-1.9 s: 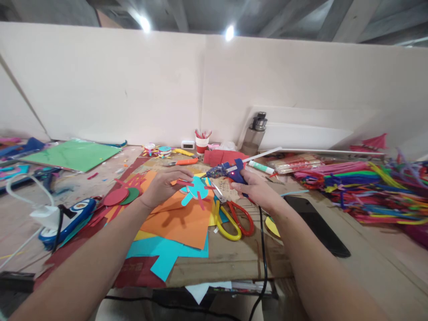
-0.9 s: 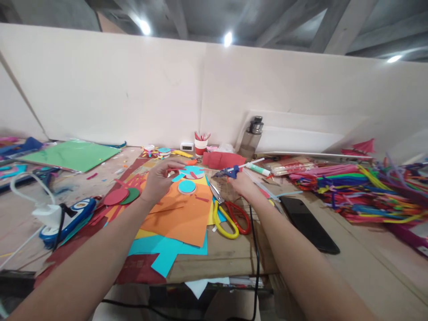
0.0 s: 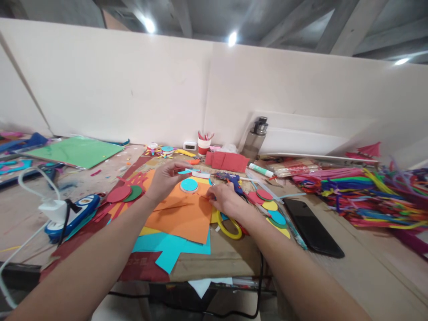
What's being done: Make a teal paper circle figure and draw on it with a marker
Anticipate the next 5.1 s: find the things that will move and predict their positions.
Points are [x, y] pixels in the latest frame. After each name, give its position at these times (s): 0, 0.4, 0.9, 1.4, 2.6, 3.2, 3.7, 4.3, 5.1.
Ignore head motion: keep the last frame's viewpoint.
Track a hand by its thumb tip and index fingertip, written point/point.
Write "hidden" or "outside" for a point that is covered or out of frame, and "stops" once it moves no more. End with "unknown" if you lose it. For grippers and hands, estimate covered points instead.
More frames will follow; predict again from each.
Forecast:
teal paper circle figure with red and teal strips: [197, 175] [200, 183] [203, 196] [204, 204] [206, 208] [204, 179] [211, 177] [210, 178] [210, 180]
left hand: [193, 173]/[190, 168] [193, 180]/[193, 176] [197, 190]/[199, 187] [200, 195]/[202, 194] [202, 198]/[205, 198] [198, 182]/[197, 179] [205, 179]/[203, 183] [208, 183]/[204, 192] [208, 183]/[205, 183]
right hand: [212, 200]/[208, 200] [221, 185]/[217, 186] [224, 181]/[224, 185] [218, 196]/[219, 200] [213, 197]/[217, 202] [226, 171]/[221, 173] [214, 177]/[212, 179] [214, 179]/[216, 185] [213, 180]/[218, 185]

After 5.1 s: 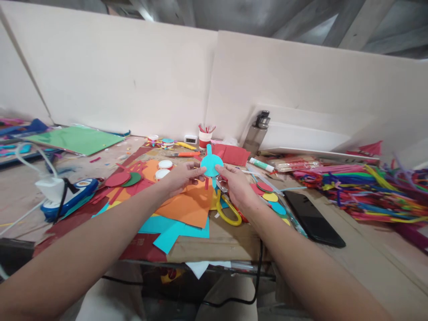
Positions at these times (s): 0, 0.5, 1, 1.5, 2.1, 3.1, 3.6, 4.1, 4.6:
teal paper circle figure with red and teal strips: [211, 166] [211, 166] [214, 164] [213, 165] [211, 166] [212, 165] [214, 163] [217, 161] [225, 157]
left hand: [210, 168]/[206, 170] [208, 170]/[205, 169] [207, 163]/[207, 174] [210, 170]/[208, 180] [211, 173]/[203, 181] [208, 169]/[203, 180] [198, 154]/[203, 176] [198, 155]/[202, 166] [206, 168]/[200, 175]
right hand: [215, 165]/[219, 172] [213, 166]/[218, 174] [216, 165]/[219, 171] [215, 165]/[219, 172] [213, 166]/[219, 175] [214, 166]/[218, 174] [216, 165]/[221, 173] [220, 162]/[225, 171] [228, 156]/[231, 167]

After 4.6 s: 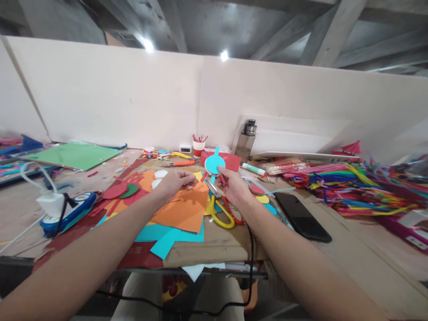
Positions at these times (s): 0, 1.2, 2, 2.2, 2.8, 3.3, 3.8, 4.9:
teal paper circle figure with red and teal strips: [215, 164] [206, 169] [207, 169] [209, 167] [205, 172] [192, 165] [190, 164] [189, 173]
left hand: [198, 175]/[194, 181] [200, 172]/[200, 183] [192, 165]/[195, 185] [196, 171]/[191, 181] [196, 169]/[200, 179] [190, 165]/[190, 169] [187, 162]/[191, 163] [185, 171]/[200, 167]
right hand: [217, 162]/[221, 173] [207, 172]/[212, 179] [208, 172]/[215, 180] [212, 169]/[215, 175] [205, 175]/[210, 181] [208, 172]/[210, 177] [198, 186]/[200, 169] [210, 171]/[211, 178]

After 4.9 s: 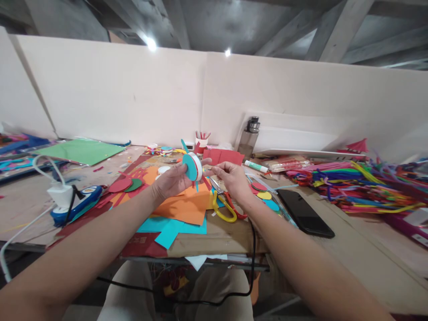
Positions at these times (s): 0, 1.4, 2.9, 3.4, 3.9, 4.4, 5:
teal paper circle figure with red and teal strips: [193, 167] [194, 176] [192, 180] [200, 181] [195, 163] [191, 159] [205, 172]
left hand: [189, 164]/[204, 162] [189, 173]/[195, 176] [191, 174]/[191, 178] [195, 177]/[199, 183] [190, 160]/[195, 163] [186, 156]/[186, 161] [195, 162]/[197, 171]
right hand: [213, 167]/[214, 173] [207, 171]/[205, 171] [206, 173]/[202, 167] [208, 175]/[205, 177] [224, 162]/[222, 171] [195, 190]/[196, 189] [208, 172]/[208, 177]

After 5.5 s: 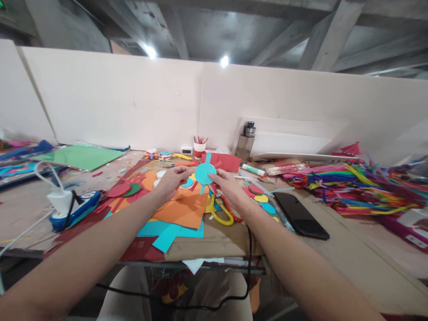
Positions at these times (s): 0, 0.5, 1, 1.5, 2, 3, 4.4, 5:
teal paper circle figure with red and teal strips: [205, 174] [210, 170] [210, 170] [207, 172] [196, 170] [201, 176] [198, 177] [199, 186]
left hand: [195, 171]/[190, 175] [193, 172]/[193, 173] [194, 169]/[187, 180] [192, 166]/[198, 178] [195, 171]/[194, 174] [196, 170]/[197, 179] [198, 176]/[196, 181] [201, 184]/[195, 189]
right hand: [208, 174]/[209, 177] [213, 170]/[214, 176] [213, 170]/[213, 176] [209, 173]/[212, 179] [211, 171]/[213, 177] [205, 177]/[205, 182] [216, 178]/[215, 183] [221, 174]/[220, 179]

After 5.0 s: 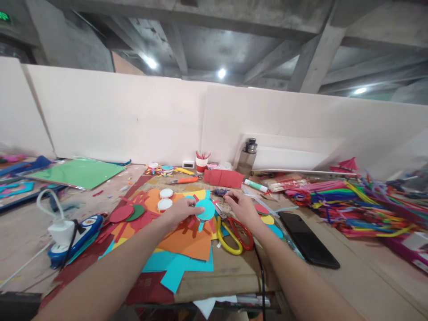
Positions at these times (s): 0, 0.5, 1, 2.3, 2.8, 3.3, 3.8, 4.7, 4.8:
teal paper circle figure with red and teal strips: [205, 210] [204, 212] [200, 217] [198, 223] stops
bundle of white paper strips: hidden hidden hidden [205, 155] [211, 158] [208, 187] [216, 195] [208, 193] [208, 193]
left hand: [207, 208]/[200, 212] [203, 212]/[196, 215] [202, 208]/[191, 223] [195, 199]/[187, 208] [190, 185]/[191, 189] [205, 199]/[207, 201] [211, 204]/[209, 211] [205, 204]/[206, 207] [204, 204]/[206, 206]
right hand: [226, 196]/[225, 201] [228, 185]/[228, 187] [223, 169]/[222, 173] [210, 149]/[208, 151] [221, 145]/[221, 146] [213, 177]/[214, 178] [226, 183]/[222, 187] [221, 189]/[225, 192] [221, 190]/[224, 193]

